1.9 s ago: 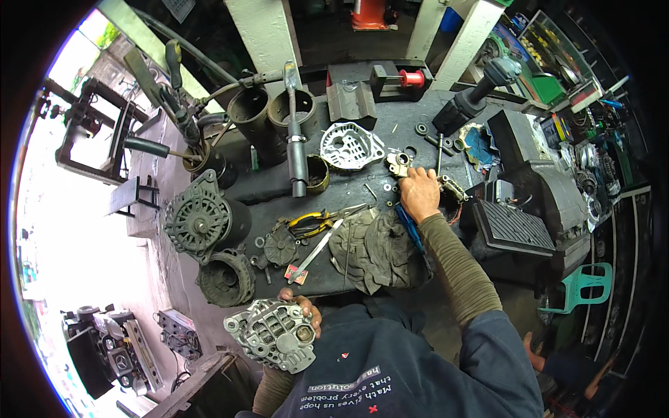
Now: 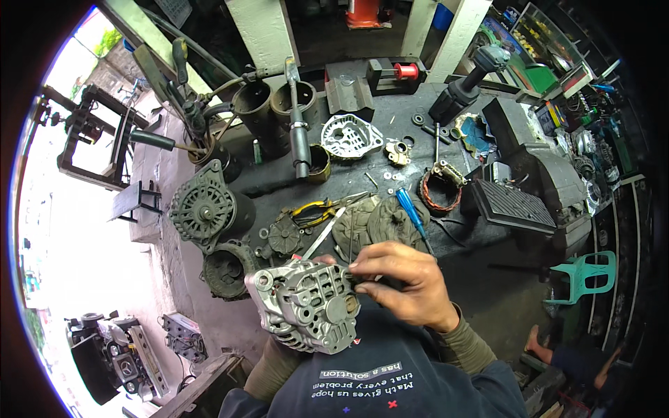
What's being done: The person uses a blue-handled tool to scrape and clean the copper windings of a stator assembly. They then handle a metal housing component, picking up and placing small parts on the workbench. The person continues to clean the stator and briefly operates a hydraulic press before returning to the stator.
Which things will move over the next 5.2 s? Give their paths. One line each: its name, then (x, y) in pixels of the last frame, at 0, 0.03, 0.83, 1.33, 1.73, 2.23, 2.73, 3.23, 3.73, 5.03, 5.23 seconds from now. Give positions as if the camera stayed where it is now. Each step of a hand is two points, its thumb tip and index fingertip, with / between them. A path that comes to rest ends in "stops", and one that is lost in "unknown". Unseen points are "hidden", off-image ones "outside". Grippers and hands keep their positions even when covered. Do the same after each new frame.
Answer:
silver alternator housing with stator: (306, 306) (306, 306) (315, 305) (307, 306) (300, 313) (305, 306) (311, 310) (307, 310) (314, 315) (298, 322) (289, 330)
small metal nut: hidden hidden hidden hidden hidden hidden hidden (348, 278) (353, 285) (335, 289) (323, 296)
left hand: (279, 265)/(324, 258) (277, 266)/(323, 258) (295, 270)/(336, 266) (285, 279)/(324, 262) (278, 287)/(313, 269) (288, 272)/(324, 264) (285, 275)/(316, 262) (285, 276)/(318, 267) (301, 280)/(326, 274) (273, 295)/(305, 284) (266, 304)/(294, 291)
right hand: (361, 291)/(353, 269) (360, 293)/(352, 270) (358, 288)/(359, 271) (405, 187)/(407, 182) (397, 190)/(397, 187) (400, 189)/(404, 183) (394, 185)/(398, 180) (357, 288)/(351, 273) (360, 292)/(356, 276) (324, 239)/(326, 234) (317, 232)/(318, 227)

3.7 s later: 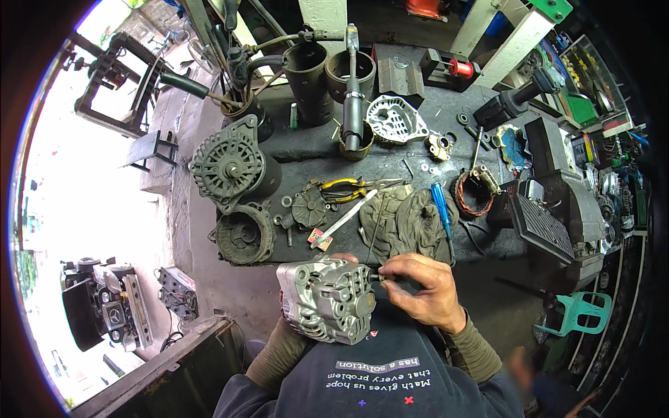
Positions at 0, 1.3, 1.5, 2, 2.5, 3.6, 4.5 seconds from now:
silver alternator housing with stator: (328, 300) (308, 304) (297, 310) (285, 304) (294, 293) (327, 291) (327, 295)
small metal nut: (380, 277) (353, 276) (339, 281) (325, 274) (338, 267) (382, 267) (377, 272)
left hand: (322, 262)/(348, 259) (286, 272)/(322, 265) (277, 280)/(309, 271) (263, 278)/(298, 266) (286, 262)/(313, 255) (307, 250)/(349, 249) (301, 255)/(346, 254)
right hand: (386, 286)/(385, 269) (349, 222)/(352, 217) (341, 213)/(343, 208) (362, 216)/(356, 221) (415, 189)/(419, 190) (387, 276)/(386, 261) (402, 291)/(390, 284)

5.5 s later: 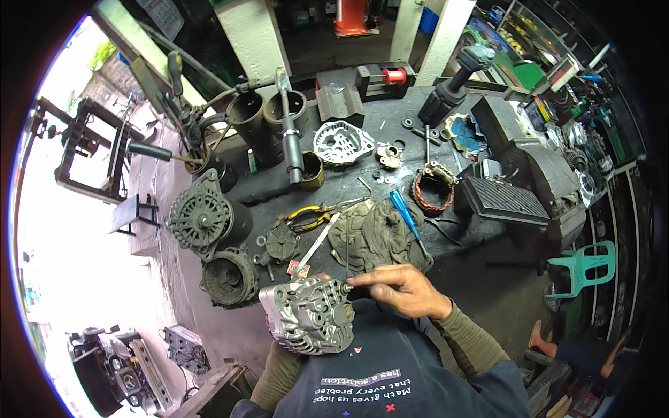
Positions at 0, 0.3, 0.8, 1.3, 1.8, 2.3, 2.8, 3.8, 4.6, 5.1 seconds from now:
silver alternator housing with stator: (308, 316) (307, 313) (304, 308) (295, 328) (296, 313) (304, 300) (302, 309) (303, 303) (300, 301) (296, 303)
metal socket wrench with looped head: (428, 146) (428, 146) (428, 146) (434, 134) (411, 125) (382, 226) (365, 264) (350, 267) (361, 281) (357, 288)
left hand: (283, 284)/(320, 276) (293, 280)/(318, 273) (284, 276)/(317, 268) (260, 301)/(296, 286) (263, 286)/(297, 271) (283, 270)/(308, 257) (284, 277)/(314, 269) (281, 280)/(306, 264) (287, 276)/(331, 276) (280, 275)/(314, 270)
right hand: (370, 293)/(363, 294) (370, 280)/(373, 282) (383, 161)/(385, 153) (434, 139)/(436, 137) (411, 124)/(413, 117) (366, 240)/(365, 227) (371, 278)/(362, 260) (356, 275)/(346, 274) (380, 278)/(356, 268) (367, 296)/(353, 279)

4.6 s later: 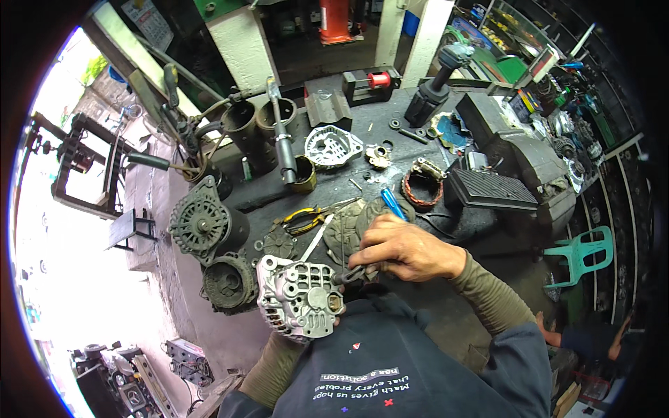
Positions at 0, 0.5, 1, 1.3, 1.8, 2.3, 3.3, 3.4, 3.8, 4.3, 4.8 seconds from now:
silver alternator housing with stator: (299, 299) (296, 302) (308, 297) (307, 303) (306, 293) (304, 279) (304, 288) (305, 287) (303, 282) (305, 276) (305, 273)
metal socket wrench with looped head: (355, 274) (353, 280) (362, 280) (366, 291) (371, 276) (368, 262) (366, 270) (367, 269) (365, 265) (364, 260) (364, 257)
left hand: (285, 275)/(327, 273) (278, 277)/(311, 270) (297, 278)/(337, 286) (296, 278)/(335, 288) (290, 273)/(329, 274) (289, 268)/(312, 252) (285, 270)/(321, 268) (286, 269)/(323, 265) (298, 276)/(329, 271) (289, 265)/(317, 262) (305, 270)/(319, 250)
right hand: (374, 270)/(351, 262) (363, 289)/(348, 273) (375, 289)/(358, 273) (378, 297)/(362, 281) (366, 284)/(380, 278) (363, 267)/(374, 275) (363, 282)/(379, 262) (362, 280)/(379, 263) (358, 277)/(376, 266) (357, 268)/(375, 268) (360, 262)/(374, 267)

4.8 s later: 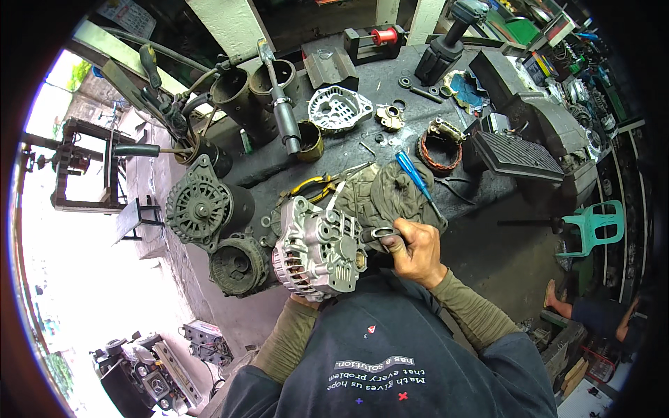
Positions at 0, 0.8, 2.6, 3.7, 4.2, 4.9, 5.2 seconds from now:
silver alternator housing with stator: (319, 251) (339, 227) (394, 202) stops
metal socket wrench with looped head: (385, 233) hidden (435, 102) stops
small red matchbox: hidden hidden (308, 251) (310, 260) (322, 256) (254, 245) (228, 244)
left hand: (318, 246)/(332, 222) (317, 222)/(326, 210) (378, 245)/(352, 197) (316, 265)/(297, 251) (318, 255)/(311, 236) (260, 226)/(260, 217) (241, 236)/(230, 218)
right hand: (379, 236)/(394, 240) (392, 123)/(397, 119) (432, 241)/(431, 236) (407, 247)/(403, 239) (349, 261)/(338, 231) (272, 249)/(261, 234) (254, 242)/(252, 228)

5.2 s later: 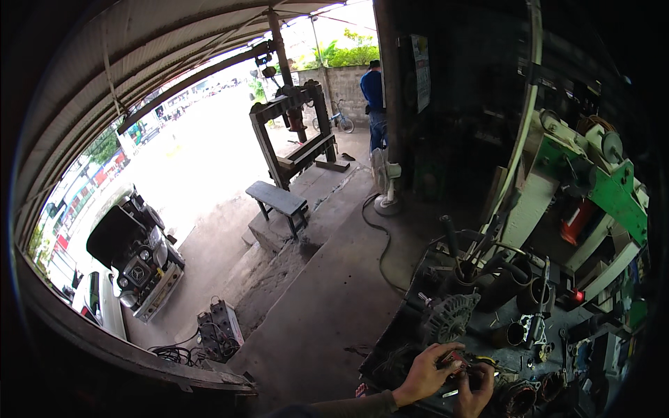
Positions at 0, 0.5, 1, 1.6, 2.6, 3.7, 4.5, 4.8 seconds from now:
small red matchbox: (458, 362) (453, 342) (465, 351) (457, 328) (431, 312) stops
left hand: (459, 362)/(461, 345) (457, 347)/(461, 330) (461, 349)/(463, 334) (454, 343)/(459, 321) (427, 325)/(428, 308) (433, 321)/(435, 307) (426, 320)/(426, 304) (427, 319)/(426, 303)
right hand: (464, 372)/(471, 364) (456, 360)/(463, 357) (487, 348)/(494, 338) (522, 244)/(525, 239) (481, 249)/(487, 246) (488, 256)/(488, 251) (489, 254)/(486, 247) (484, 250)/(487, 246)

